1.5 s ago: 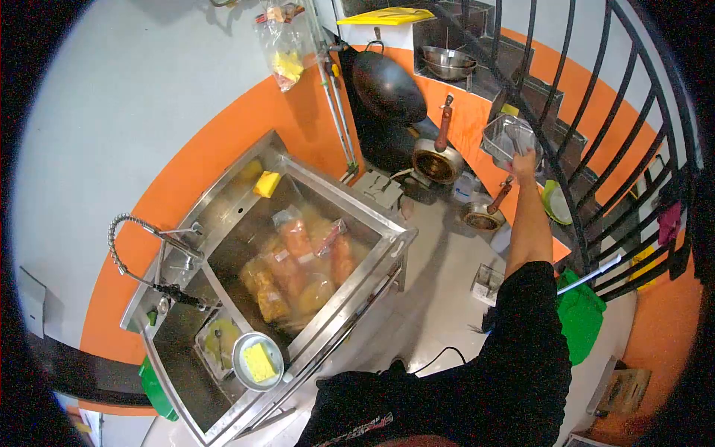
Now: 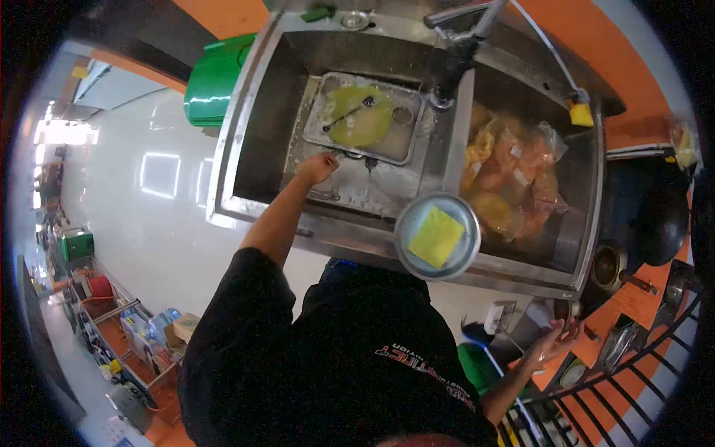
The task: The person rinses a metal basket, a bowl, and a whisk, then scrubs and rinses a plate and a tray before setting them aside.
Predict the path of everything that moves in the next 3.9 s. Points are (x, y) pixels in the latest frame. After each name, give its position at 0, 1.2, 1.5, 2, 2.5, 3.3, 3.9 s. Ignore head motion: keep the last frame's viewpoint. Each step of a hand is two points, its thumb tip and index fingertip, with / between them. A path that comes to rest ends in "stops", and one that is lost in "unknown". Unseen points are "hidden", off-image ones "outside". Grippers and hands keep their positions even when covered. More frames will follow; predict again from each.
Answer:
yellow sponge: (437, 237) (439, 238) (440, 243) (406, 135) (408, 151) (390, 186) (403, 158)
bunch of metal and black utensils: hidden (377, 178) (374, 148) (369, 161) (342, 151) (357, 158) (369, 111)
left hand: (337, 161)/(332, 161) (376, 159)/(374, 162) (376, 121)/(379, 127) (401, 116)/(417, 132) (340, 153)/(342, 148) (354, 165)/(355, 166) (380, 101)/(385, 101)
right hand: (565, 320)/(581, 320) (421, 233)/(446, 208) (430, 238)/(451, 218) (404, 122)/(415, 101) (393, 129)/(403, 118) (388, 163)/(400, 157) (407, 143)/(413, 126)

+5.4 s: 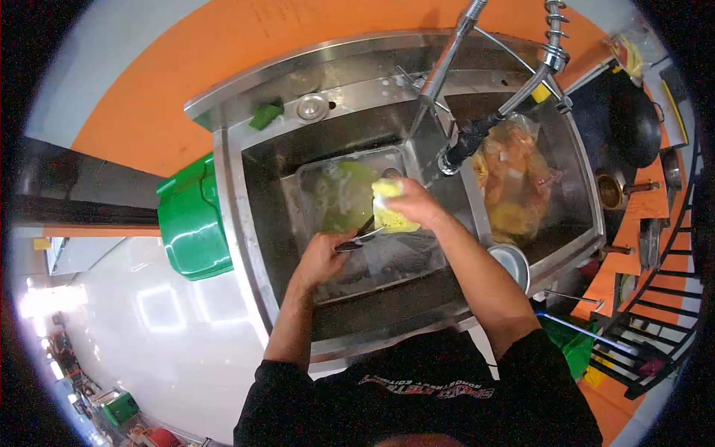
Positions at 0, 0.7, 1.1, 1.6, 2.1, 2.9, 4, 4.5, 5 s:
yellow sponge: (392, 207) (491, 255) (504, 270) (495, 282) (485, 295) stops
bunch of metal and black utensils: (360, 236) (385, 183) (407, 156) (398, 151) (406, 119) (415, 135) (422, 138) (421, 127) (419, 135)
left hand: (347, 249)/(355, 229) (385, 194)/(392, 192) (409, 164)/(414, 171) (399, 162)/(401, 172) (423, 126)/(427, 131) (410, 125)/(409, 111) (434, 108)/(440, 107) (417, 111)/(419, 110) (408, 108)/(423, 109)
right hand: (380, 203)/(376, 187) (497, 240)/(506, 227) (505, 270)/(522, 248) (409, 113)/(414, 110) (407, 96)/(403, 101) (419, 137)/(430, 128) (432, 107)/(438, 90) (409, 91)/(411, 93) (402, 83)/(392, 92)

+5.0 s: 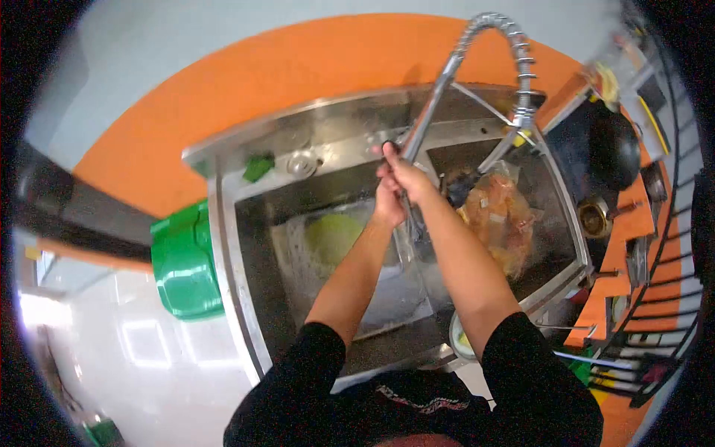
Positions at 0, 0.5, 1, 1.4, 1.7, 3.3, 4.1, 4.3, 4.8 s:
bunch of metal and black utensils: (400, 192) (391, 186) (397, 191) (398, 172) (390, 156) (484, 294) (657, 261) (645, 249) (640, 249)
left hand: (390, 166)/(404, 166) (389, 164)/(384, 149) (398, 155)/(399, 148) (397, 170)/(409, 167) (389, 174)/(409, 172) (466, 218)/(464, 245) (457, 328)/(452, 321) (451, 356)/(447, 354) (412, 396)/(404, 393)
right hand: (384, 144)/(375, 151) (388, 169)/(392, 160) (396, 171)/(396, 174) (396, 164)/(406, 149) (382, 157)/(386, 155) (493, 302)/(481, 316) (653, 261)/(651, 259) (645, 252)/(645, 251) (641, 251)/(644, 249)

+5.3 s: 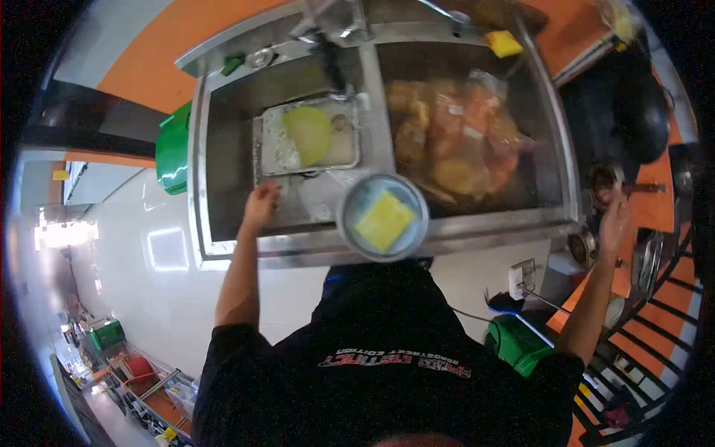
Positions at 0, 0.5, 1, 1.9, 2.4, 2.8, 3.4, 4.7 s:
yellow sponge: (383, 220) (383, 220) (383, 220) (264, 163) (276, 118) (255, 146) (249, 123) hidden
green plate: (306, 135) (312, 135) (299, 141) (262, 155) (252, 157) (261, 159) (273, 157) (311, 104)
left hand: (277, 183)/(280, 186) (318, 154)/(313, 142) (293, 156)/(296, 144) (214, 155)/(223, 152) (199, 166)/(210, 166) (217, 155)/(235, 152) (226, 161)/(237, 157) (272, 116)/(287, 109)
right hand: (616, 189)/(608, 193) (334, 117)/(345, 101) (360, 177)/(369, 163) (262, 172)/(251, 148) (266, 122)/(269, 112) (244, 158)/(246, 145) (253, 136)/(245, 117) (308, 61)/(303, 67)

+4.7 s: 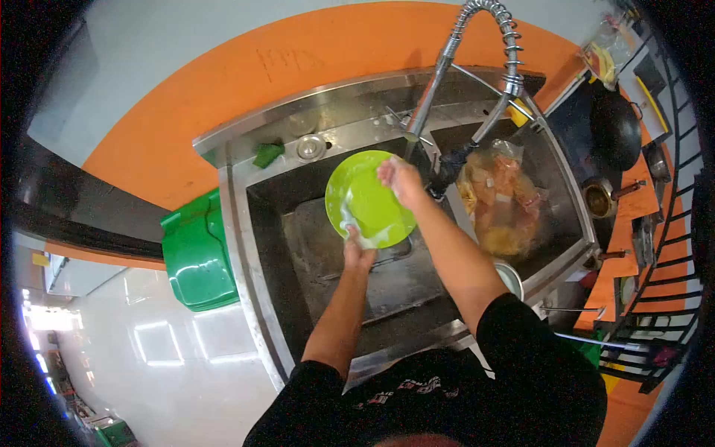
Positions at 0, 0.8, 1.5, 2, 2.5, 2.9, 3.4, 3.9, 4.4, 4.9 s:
green plate: (372, 199) (392, 182) (407, 169) (396, 187) (390, 166) (418, 195) (397, 170) (393, 192) (411, 167) (408, 149)
left hand: (350, 220)/(361, 210) (362, 190)/(367, 190) (372, 166)/(372, 165) (371, 208)/(373, 203) (364, 190)/(347, 181) (413, 150)/(405, 137) (375, 190)/(375, 180) (370, 224)/(374, 208) (435, 175)/(441, 146) (374, 151)/(368, 141)
right hand: (390, 156)/(383, 163) (409, 154)/(409, 152) (434, 144)/(439, 142) (366, 171)/(360, 149) (418, 154)/(418, 151) (447, 180)/(448, 179) (427, 165)/(440, 146) (412, 137)/(399, 144) (443, 136)/(440, 144) (452, 124)/(447, 139)

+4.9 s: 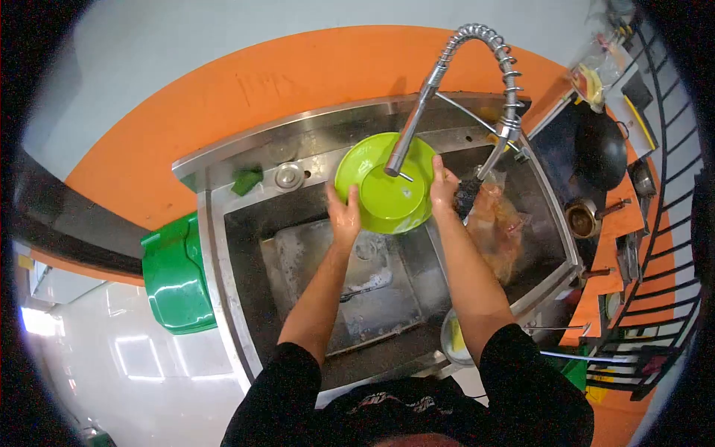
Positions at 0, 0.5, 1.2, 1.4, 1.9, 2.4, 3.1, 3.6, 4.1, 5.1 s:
green plate: (388, 182) (359, 213) (415, 196) (400, 202) (363, 230) (379, 213) (314, 242) (278, 320) (656, 233) (641, 134)
left hand: (352, 184)/(347, 173) (317, 229)/(323, 219) (381, 167)/(382, 158) (360, 188)/(364, 185) (356, 275)/(356, 269) (365, 163)/(354, 159) (280, 274)/(277, 260) (279, 291)/(297, 280) (308, 359)/(313, 350) unknown
right hand: (434, 155)/(428, 170) (348, 180)/(356, 155) (457, 161)/(453, 177) (439, 167)/(438, 179) (385, 177)/(381, 178) (411, 194)/(414, 185) (376, 151)/(368, 152) (369, 344)/(353, 326) (656, 262)/(653, 254) unknown

